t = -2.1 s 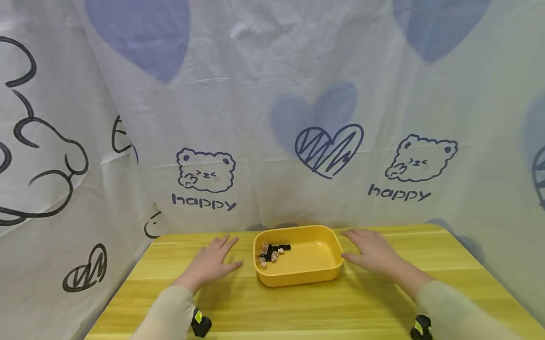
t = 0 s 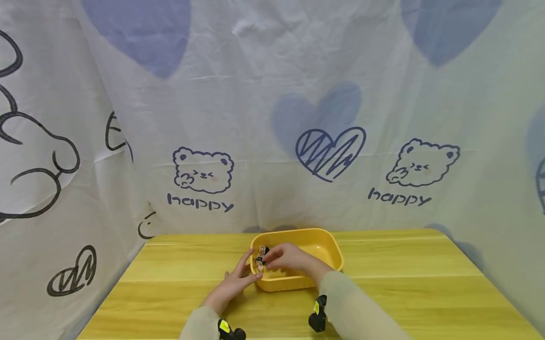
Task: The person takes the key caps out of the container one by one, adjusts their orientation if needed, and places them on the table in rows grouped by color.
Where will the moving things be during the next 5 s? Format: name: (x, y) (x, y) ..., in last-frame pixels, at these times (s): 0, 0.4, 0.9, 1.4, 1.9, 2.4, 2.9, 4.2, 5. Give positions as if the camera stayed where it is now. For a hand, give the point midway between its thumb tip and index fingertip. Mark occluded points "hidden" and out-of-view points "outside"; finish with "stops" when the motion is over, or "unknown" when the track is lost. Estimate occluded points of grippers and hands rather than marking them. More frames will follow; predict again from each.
pale pink keycap: (261, 268) (260, 268) (261, 266) (262, 263) (263, 261) (270, 262) (271, 278) (273, 308) (273, 310)
right hand: (263, 259) (261, 264) (260, 266) (261, 268) (262, 257) (268, 259) (270, 275) (270, 303) (270, 305)

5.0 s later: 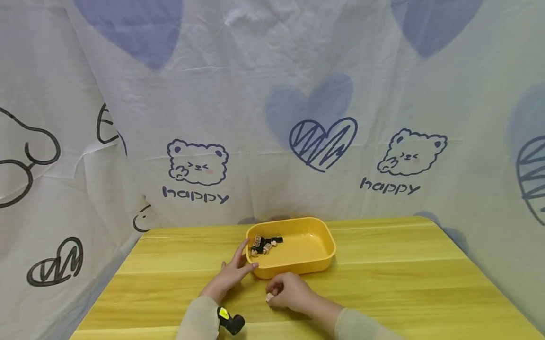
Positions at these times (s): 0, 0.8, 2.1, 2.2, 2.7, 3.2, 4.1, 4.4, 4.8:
right hand: (266, 292) (268, 292) (268, 290) (269, 288) (271, 269) (271, 240) (267, 241) (265, 247) (264, 249)

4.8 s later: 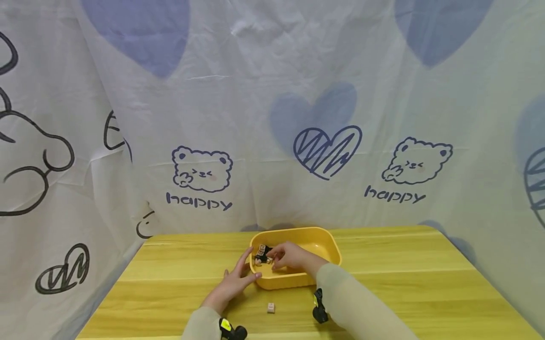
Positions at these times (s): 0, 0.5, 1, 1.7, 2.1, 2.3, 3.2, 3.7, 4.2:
pale pink keycap: (270, 261) (272, 265) (273, 260) (281, 260) (283, 269) (284, 274) (284, 303) stops
right hand: (267, 258) (269, 261) (270, 256) (277, 256) (279, 265) (279, 269) (278, 298) (278, 302) (278, 303)

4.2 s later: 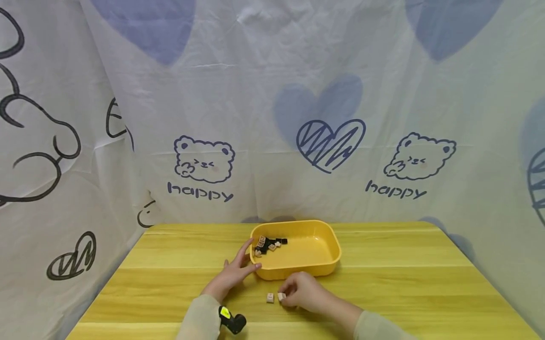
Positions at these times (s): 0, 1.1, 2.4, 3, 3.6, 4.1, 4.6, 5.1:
right hand: (277, 293) (276, 295) (280, 285) (279, 266) (269, 252) (260, 250) (259, 251) (259, 254)

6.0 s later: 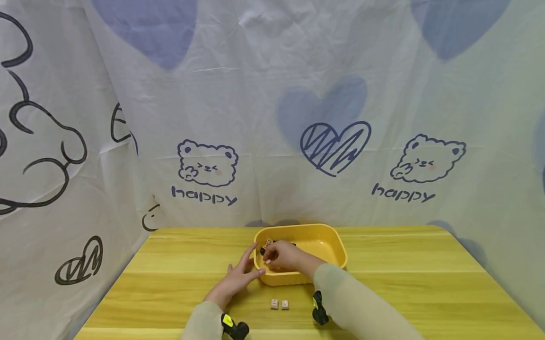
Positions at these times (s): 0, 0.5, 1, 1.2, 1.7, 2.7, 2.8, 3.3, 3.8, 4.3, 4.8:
pale pink keycap: (268, 262) (269, 261) (271, 253) (274, 255) (284, 259) (294, 289) (295, 293) (297, 302) stops
right hand: (265, 259) (265, 259) (267, 251) (269, 251) (278, 255) (290, 284) (291, 288) (293, 298) (290, 299) stops

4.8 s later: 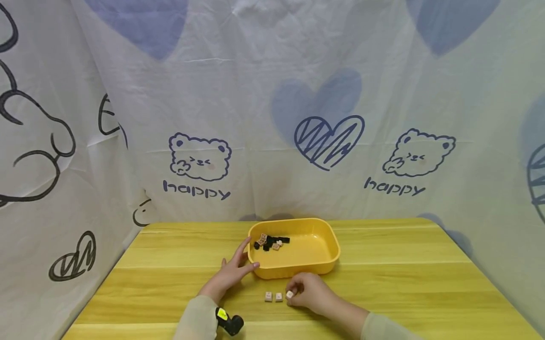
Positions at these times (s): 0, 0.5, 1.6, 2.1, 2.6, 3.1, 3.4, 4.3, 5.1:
right hand: (284, 293) (284, 294) (285, 291) (282, 267) (275, 247) (277, 242) stops

